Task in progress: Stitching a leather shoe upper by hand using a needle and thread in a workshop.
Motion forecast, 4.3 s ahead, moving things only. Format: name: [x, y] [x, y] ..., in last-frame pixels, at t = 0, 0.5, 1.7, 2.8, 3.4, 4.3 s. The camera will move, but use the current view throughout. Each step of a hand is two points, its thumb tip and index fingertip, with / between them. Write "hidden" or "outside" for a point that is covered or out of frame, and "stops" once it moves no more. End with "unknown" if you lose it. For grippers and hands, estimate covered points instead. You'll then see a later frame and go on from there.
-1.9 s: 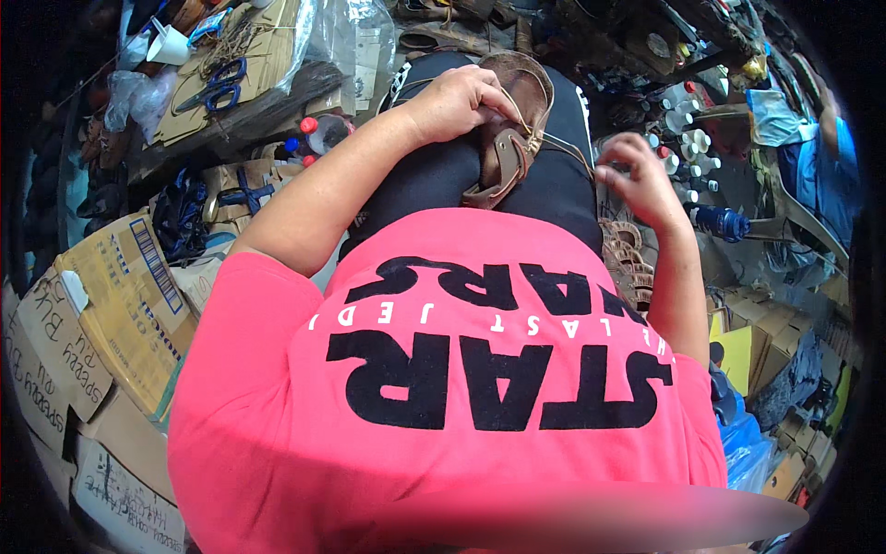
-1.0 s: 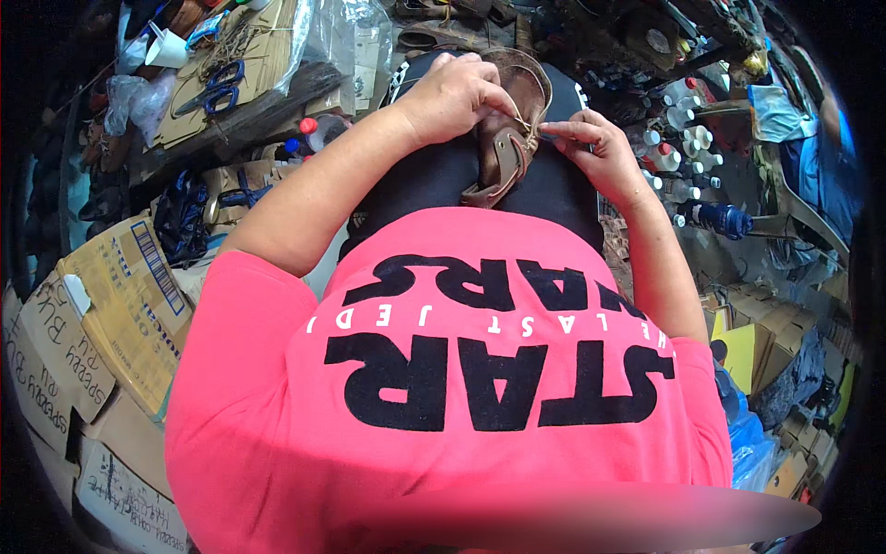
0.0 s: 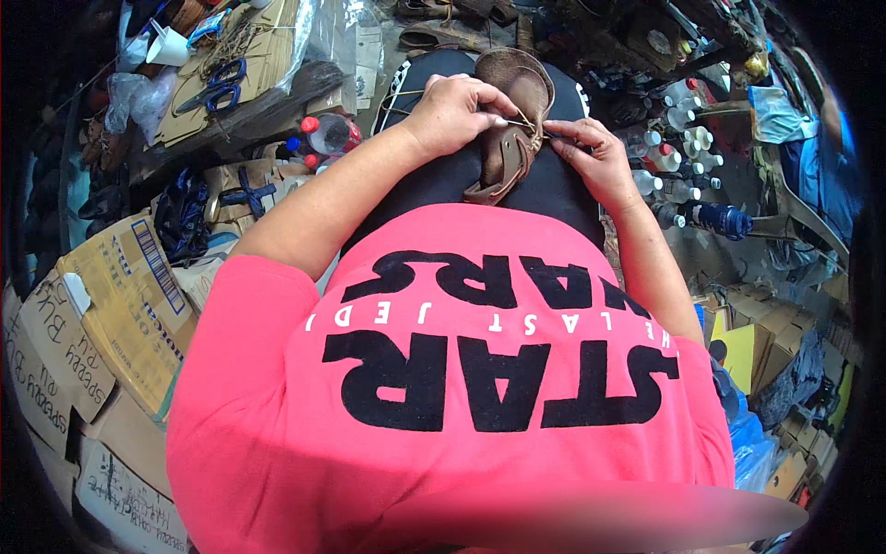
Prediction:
tan stitching thread: [522, 122] [522, 123] [526, 126] [526, 125] [526, 127] [542, 133]
right hand: [555, 145]/[548, 125] [555, 145]/[548, 126] [572, 145]/[550, 128] [556, 145]/[545, 128] [557, 144]/[543, 127] [561, 138]/[565, 137]

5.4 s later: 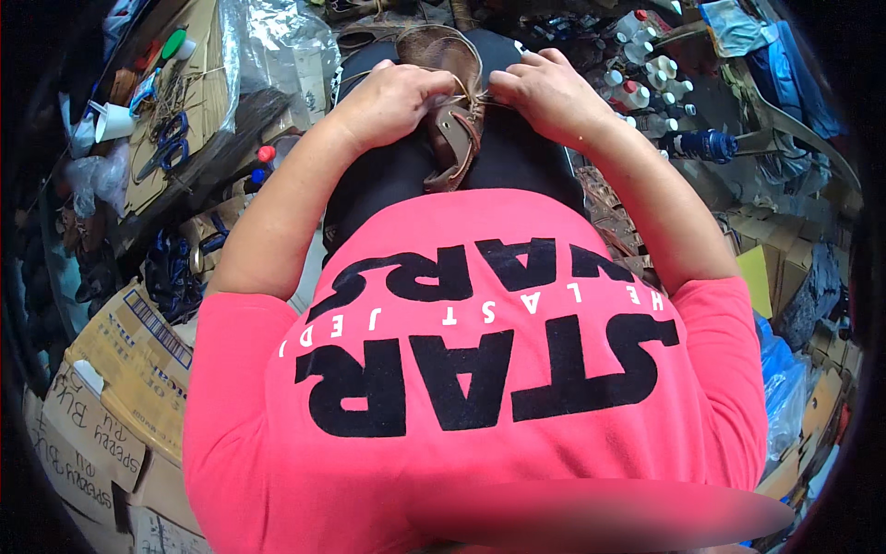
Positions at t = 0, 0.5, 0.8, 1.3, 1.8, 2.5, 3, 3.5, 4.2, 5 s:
brown leather shoe upper: [451, 105] [452, 100] [452, 100] [452, 100] [452, 100] [466, 121] [462, 117] stops
tan stitching thread: [473, 97] [485, 126] [496, 124] [506, 120] [504, 111] [509, 100] [502, 99] [497, 99] [484, 98] [464, 100]
metal sewing needle: hidden [301, 42] [265, 102] hidden hidden hidden hidden hidden hidden hidden
metal sewing needle: hidden [569, 42] [576, 103] hidden hidden [524, 88] [519, 76] [505, 89] [493, 94] hidden
left hand: [436, 97]/[440, 91] [263, 23]/[283, 23] [235, 124]/[231, 116] [302, 108]/[302, 67] [221, 113]/[226, 124] [482, 96]/[475, 62] [483, 95]/[476, 41] [482, 98]/[473, 77] [478, 94]/[480, 89] [467, 79]/[474, 50]
right hand: [505, 96]/[501, 93] [609, 22]/[589, 27] [593, 122]/[592, 112] [633, 111]/[628, 90] [610, 112]/[617, 112] [539, 95]/[532, 85] [534, 85]/[527, 75] [525, 92]/[516, 83] [510, 98]/[500, 89] [499, 103]/[496, 95]

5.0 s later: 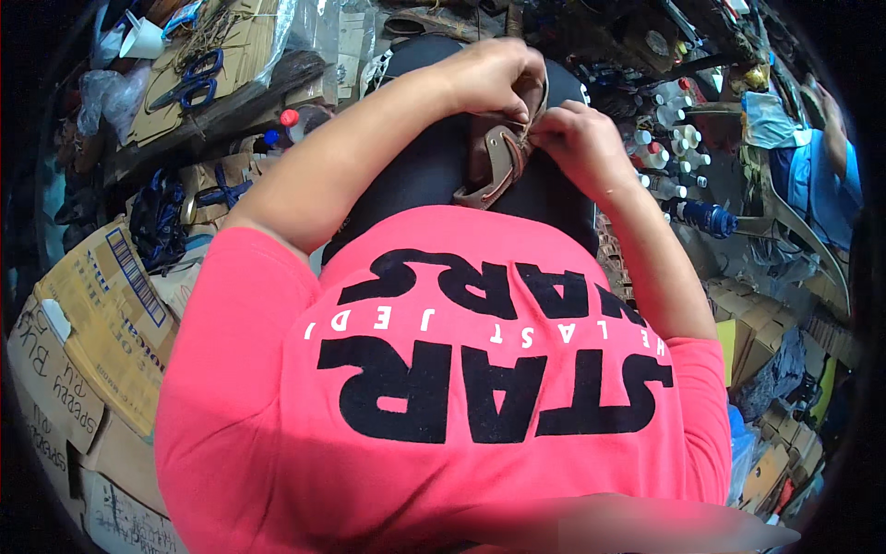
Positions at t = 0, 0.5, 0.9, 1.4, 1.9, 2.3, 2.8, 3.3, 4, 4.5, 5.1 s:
brown leather shoe upper: [504, 133] [504, 117] [504, 117] [504, 117] [519, 106] [535, 72] [521, 110] [534, 99] [517, 115] [522, 121] [516, 116]
tan stitching thread: [532, 134] [548, 135] [546, 138] [547, 140] [544, 182] [544, 182] [544, 182] [544, 182] [547, 115] [567, 119] [575, 108]
left hand: [518, 104]/[533, 79] [366, 45]/[376, 43] [360, 29]/[354, 59] [268, 72]/[268, 46] [496, 181]/[492, 131] [470, 73]/[494, 63] [493, 180]/[492, 153] [530, 175]/[509, 151] [537, 89]/[547, 59] [556, 110]/[558, 76] [550, 98]/[547, 91]
right hand: [542, 136]/[540, 128] [610, 113]/[607, 119] [645, 120]/[640, 152] [624, 112]/[628, 75] [539, 93]/[542, 85] [561, 98]/[574, 99] [539, 128]/[549, 110] [553, 93]/[566, 99] [558, 132]/[560, 119] [586, 147]/[585, 142] [580, 139]/[569, 122]

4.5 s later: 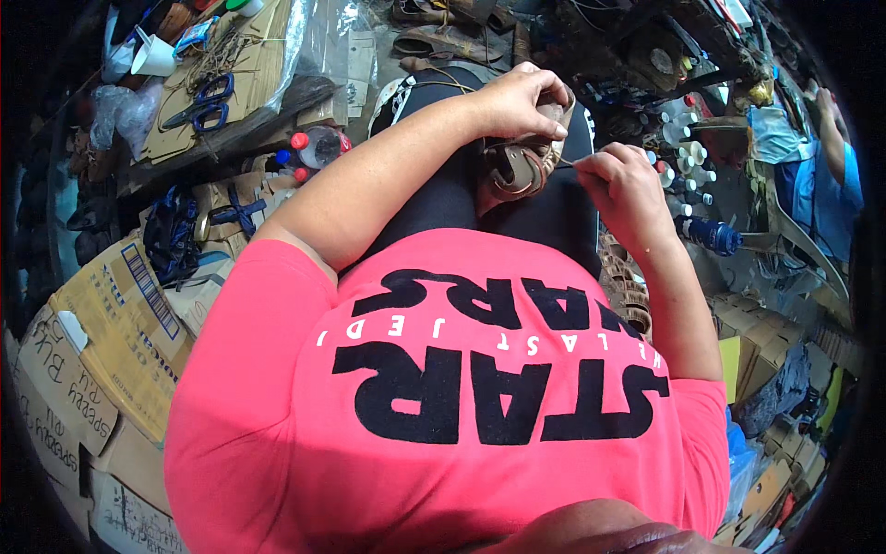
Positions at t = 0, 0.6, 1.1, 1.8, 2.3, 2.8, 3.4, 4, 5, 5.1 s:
tan stitching thread: [561, 165] [569, 152] [565, 145] [566, 148] [576, 148] [582, 149] [569, 158] [541, 138] [552, 149] [554, 151]
metal sewing needle: [565, 161] [562, 159] [557, 149] hidden hidden hidden hidden [533, 131] [535, 139] [535, 139]
metal sewing needle: hidden hidden hidden hidden hidden [601, 148] [581, 149] [559, 150] stops
left hand: [559, 137]/[561, 101] [553, 126]/[550, 118] [550, 124]/[558, 125] [536, 118]/[548, 100] [507, 139]/[517, 127] [435, 19]/[450, 48] [312, 62]/[326, 53] [498, 122]/[518, 119] [510, 132]/[525, 129] [507, 131]/[522, 127]
right hand: [587, 176]/[586, 170] [582, 167]/[571, 151] [576, 160]/[567, 147] [572, 148]/[567, 140] [636, 135]/[628, 144] [591, 173]/[604, 181] [675, 197]/[678, 170] [577, 159]/[563, 144] [570, 155]/[557, 141] [569, 156]/[557, 142]

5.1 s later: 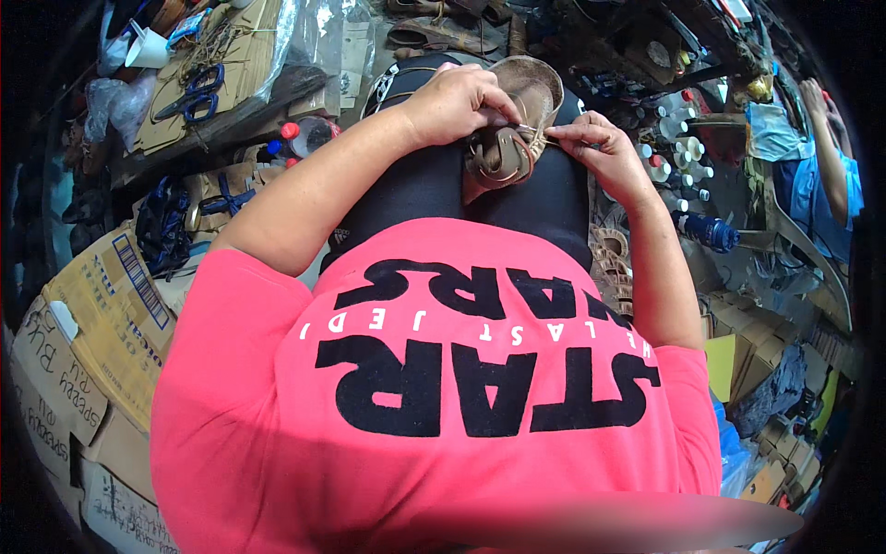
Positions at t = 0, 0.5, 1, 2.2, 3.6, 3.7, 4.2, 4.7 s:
metal sewing needle: [527, 129] [523, 128] [526, 122] [526, 123] [545, 131] [542, 127] [593, 114] [595, 132]
left hand: [499, 119]/[514, 116] [487, 123]/[506, 118] [494, 112]/[514, 112] [503, 119]/[517, 108] [511, 122]/[511, 116] [508, 122]/[509, 115] [497, 112]/[502, 108] [492, 111]/[497, 106]
right hand: [563, 146]/[550, 132] [563, 153]/[553, 134] [561, 144]/[548, 129] [552, 143]/[547, 125] [561, 139]/[564, 136] [562, 137]/[563, 133] [610, 121]/[614, 117] [565, 134]/[567, 131]

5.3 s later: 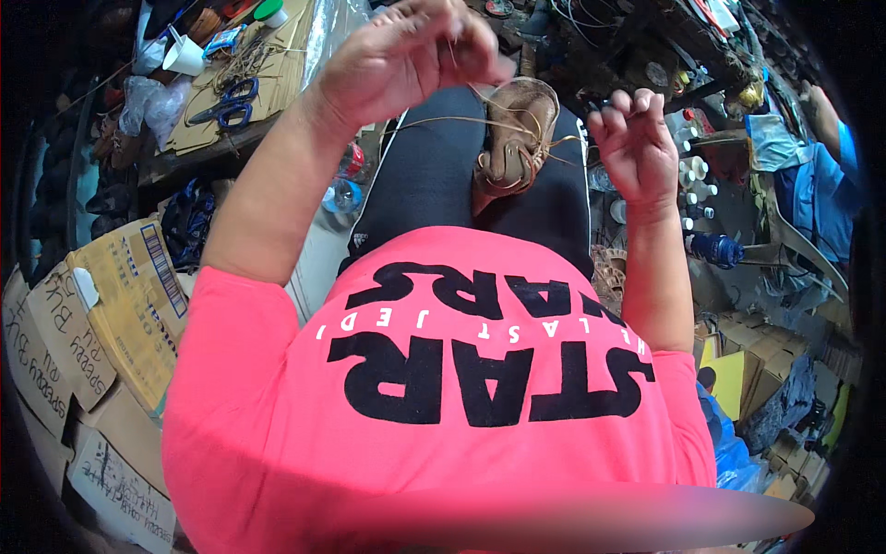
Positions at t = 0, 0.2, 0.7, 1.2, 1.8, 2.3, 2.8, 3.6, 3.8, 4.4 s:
tan stitching thread: [556, 144] [559, 153] [556, 155] [559, 155] [559, 157] [547, 152] [543, 148] [517, 138] [526, 138] [553, 147]
metal sewing needle: [598, 168] [599, 174] hidden hidden [554, 144] [546, 148] [544, 147] hidden hidden hidden
metal sewing needle: hidden [372, 81] hidden hidden [487, 138] [486, 136] [485, 137] hidden hidden hidden
left hand: outside/[460, 8] [375, 88]/[370, 77] [365, 74]/[380, 40] [299, 77]/[300, 84] [540, 150]/[537, 124] [538, 142]/[537, 139] [534, 141]/[539, 140] [462, 136]/[463, 122] [414, 104]/[398, 108] [418, 32]/[403, 64]
right hand: [664, 98]/[643, 97] [611, 192]/[607, 186] [648, 213]/[652, 191] [635, 201]/[639, 198] [565, 150]/[563, 141] [556, 157]/[554, 148] [556, 162]/[553, 151] [560, 164]/[562, 149] [573, 154]/[581, 155] [641, 144]/[636, 170]

